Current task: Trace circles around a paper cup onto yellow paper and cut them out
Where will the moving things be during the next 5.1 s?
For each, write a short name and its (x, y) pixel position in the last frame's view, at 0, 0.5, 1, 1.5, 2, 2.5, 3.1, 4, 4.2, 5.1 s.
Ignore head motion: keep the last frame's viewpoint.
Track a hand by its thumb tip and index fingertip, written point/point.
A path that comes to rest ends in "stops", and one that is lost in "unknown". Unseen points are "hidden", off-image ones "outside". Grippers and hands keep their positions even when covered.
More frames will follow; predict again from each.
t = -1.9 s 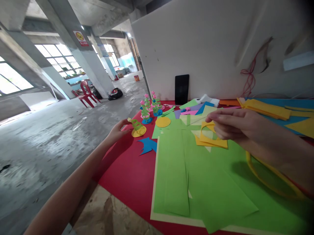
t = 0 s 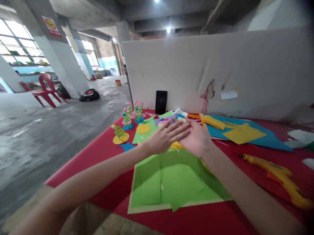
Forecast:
green spiral paper tree with yellow base and star: (120, 134) (120, 134) (120, 134) (118, 135) (160, 126) (209, 142) (212, 147) (216, 151) (216, 150) (227, 167)
left hand: (168, 136)/(184, 127) (135, 155)/(141, 151) (128, 158)/(140, 158) (133, 161)/(142, 160) (141, 157)/(151, 156) (200, 164)/(222, 162) (196, 156)/(227, 161) (193, 153)/(215, 155) (195, 156)/(218, 159) (211, 184)/(219, 165)
right hand: (184, 119)/(176, 118) (163, 140)/(164, 131) (118, 129)/(120, 128) (115, 127)/(117, 126) (165, 119)/(167, 120) (227, 140)/(228, 136) (233, 143)/(237, 143) (242, 140)/(242, 137) (240, 140)/(244, 137) (249, 144)/(247, 157)

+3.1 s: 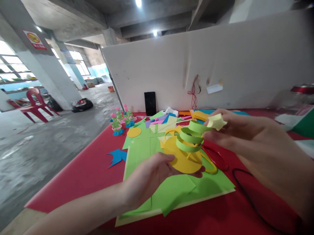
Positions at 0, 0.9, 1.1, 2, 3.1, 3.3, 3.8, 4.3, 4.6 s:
green spiral paper tree with yellow base and star: (189, 142) (195, 146) (195, 146) (206, 161) (202, 160) (202, 163) (200, 166) (197, 161) (191, 161)
left hand: (175, 155)/(203, 156) (173, 151)/(193, 150) (175, 155)/(196, 154) (189, 183)/(199, 160) (193, 177)/(187, 174) (191, 173)/(185, 173) (186, 161)/(181, 161) (185, 159)/(184, 153) (180, 154)/(181, 152)
right hand: (202, 136)/(207, 136) (211, 132)/(211, 129) (211, 132)/(212, 129) (218, 135)/(220, 149) (209, 132)/(209, 146) (211, 135)/(209, 148) (207, 134)/(205, 149) (202, 133)/(203, 144) (198, 138)/(199, 144)

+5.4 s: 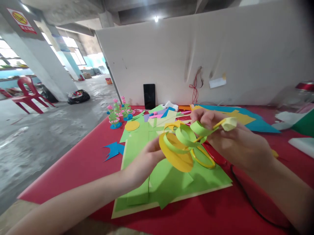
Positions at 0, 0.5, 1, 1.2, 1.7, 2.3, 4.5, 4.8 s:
green spiral paper tree with yellow base and star: (185, 139) (184, 140) (190, 135) (188, 138) (183, 140) (177, 139) (189, 133) (175, 142)
left hand: (178, 154)/(180, 140) (188, 175)/(195, 160) (164, 159)/(179, 152) (160, 134)/(165, 133) (176, 145)/(171, 145) (179, 148)/(168, 134) (169, 169)/(170, 159) (173, 138)/(171, 127)
right hand: (212, 127)/(212, 131) (204, 128)/(209, 136) (208, 119)/(204, 114) (202, 124)/(204, 125) (194, 131)/(196, 134) (188, 132)/(186, 134) (195, 122)/(195, 117) (182, 131)/(181, 130)

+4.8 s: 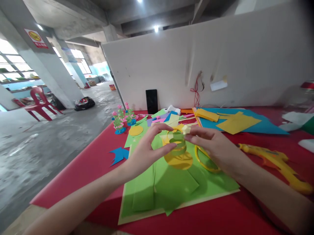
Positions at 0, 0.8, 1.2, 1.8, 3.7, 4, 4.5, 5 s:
green spiral paper tree with yellow base and star: (179, 146) (176, 156) (181, 154) (139, 136) (112, 135) stops
left hand: (176, 142)/(174, 131) (174, 144)/(171, 143) (173, 145)/(173, 143) (135, 129)/(134, 129) (110, 137)/(110, 137) (119, 146)/(120, 141) (112, 148)/(120, 143) (111, 145)/(115, 144)
right hand: (185, 136)/(184, 134) (176, 146)/(175, 146) (176, 147)/(174, 145) (182, 135)/(180, 133) unknown

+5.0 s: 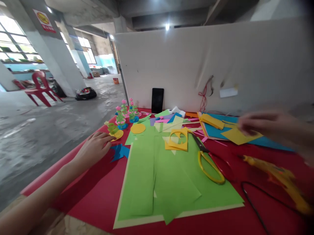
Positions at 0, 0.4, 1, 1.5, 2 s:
folded yellow paper sheet: (212, 121) (212, 121) (225, 113) (215, 138) (201, 186)
left hand: (112, 141)/(116, 140) (125, 150)/(129, 148) (128, 154)/(133, 150) (156, 172)/(160, 150) (189, 178)/(186, 163)
right hand: (240, 112)/(230, 122) (214, 126)/(215, 123) (232, 114)/(233, 113) (237, 142)/(228, 137) unknown

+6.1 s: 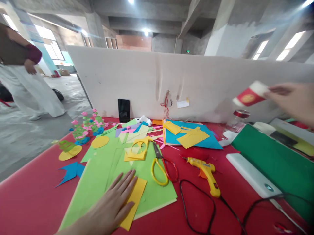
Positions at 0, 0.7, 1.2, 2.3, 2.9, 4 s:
folded yellow paper sheet: (132, 201) (121, 213) stops
red and white paper cup: (251, 95) (119, 192) (119, 195) (123, 201) (123, 201) (134, 203)
left hand: (132, 202)/(138, 178) (106, 178)/(115, 162) (114, 212)/(124, 176) (114, 209)/(116, 168) (106, 227)/(121, 208) (139, 214)/(150, 193)
right hand: (257, 89)/(253, 95) (131, 199)/(126, 200) (131, 208)/(122, 205) outside/(124, 231) outside/(112, 234) outside/(108, 234)

